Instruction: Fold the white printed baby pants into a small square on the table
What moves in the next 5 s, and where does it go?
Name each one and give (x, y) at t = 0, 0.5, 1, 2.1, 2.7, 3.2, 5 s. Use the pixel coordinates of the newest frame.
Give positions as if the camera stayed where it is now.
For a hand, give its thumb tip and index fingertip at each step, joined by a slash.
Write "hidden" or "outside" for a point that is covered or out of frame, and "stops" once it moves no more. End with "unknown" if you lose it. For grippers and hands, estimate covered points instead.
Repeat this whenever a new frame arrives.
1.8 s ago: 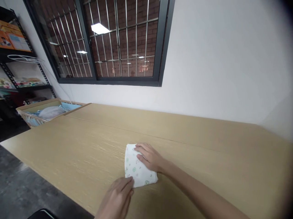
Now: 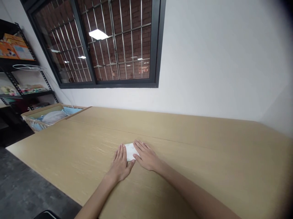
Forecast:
white printed baby pants: (130, 152) (134, 151) (136, 147) (137, 162) (137, 166) (138, 168) hidden
left hand: (134, 159)/(125, 147) (134, 159)/(130, 147) (127, 151)/(128, 150) (149, 198)/(144, 183) (148, 195)/(144, 175) (130, 164)/(127, 170) unknown
right hand: (134, 154)/(133, 143) (136, 160)/(135, 145) (141, 146)/(141, 138) (128, 180)/(120, 174) (137, 155)/(133, 146) (139, 155)/(139, 151) unknown

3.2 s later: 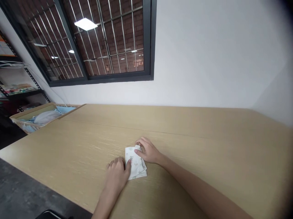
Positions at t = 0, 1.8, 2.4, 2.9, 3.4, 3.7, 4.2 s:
white printed baby pants: hidden hidden outside (131, 179) (134, 164) (135, 160) (135, 159)

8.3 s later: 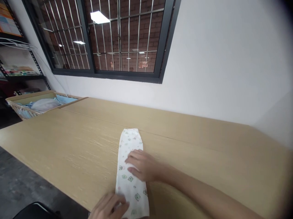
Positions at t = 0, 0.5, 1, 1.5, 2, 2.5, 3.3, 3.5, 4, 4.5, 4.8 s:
white printed baby pants: (131, 172) (132, 165) (135, 171) (133, 154) (133, 151) (132, 154) (132, 153) (133, 150) (131, 142) (129, 140) (132, 140)
right hand: (129, 169)/(125, 166) (141, 202)/(134, 198) (152, 192)/(145, 194) (137, 136)/(136, 136) (124, 171)/(115, 157) (125, 156)/(119, 145) (141, 169)/(136, 155) (143, 168)/(138, 157) (138, 134)/(137, 134) (134, 133)/(131, 131) (125, 146)/(124, 136)

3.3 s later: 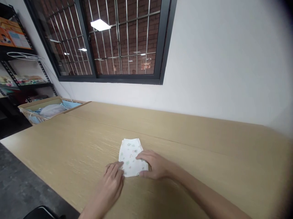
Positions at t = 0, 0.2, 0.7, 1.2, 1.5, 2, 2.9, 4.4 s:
white printed baby pants: (132, 158) (133, 155) (131, 146) (130, 145) (133, 144) (130, 146) (134, 143) (133, 150)
left hand: (122, 177)/(126, 173) (122, 163)/(125, 163) (123, 143)/(122, 141) (135, 150)/(133, 139) (133, 154)/(133, 141) (132, 153)/(122, 141) (125, 147)/(128, 144) (137, 161)/(140, 160)
right hand: (141, 176)/(136, 160) (143, 174)/(138, 162) (139, 138)/(138, 138) (134, 137)/(132, 134) (125, 150)/(124, 140) (131, 147)/(133, 137) (140, 144)/(135, 137) (138, 142)/(135, 135)

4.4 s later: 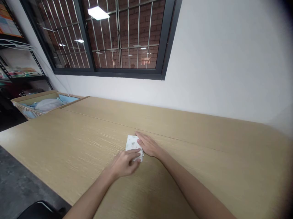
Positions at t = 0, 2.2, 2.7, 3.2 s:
right hand: (138, 139)/(135, 132) outside outside (149, 184)/(146, 179)

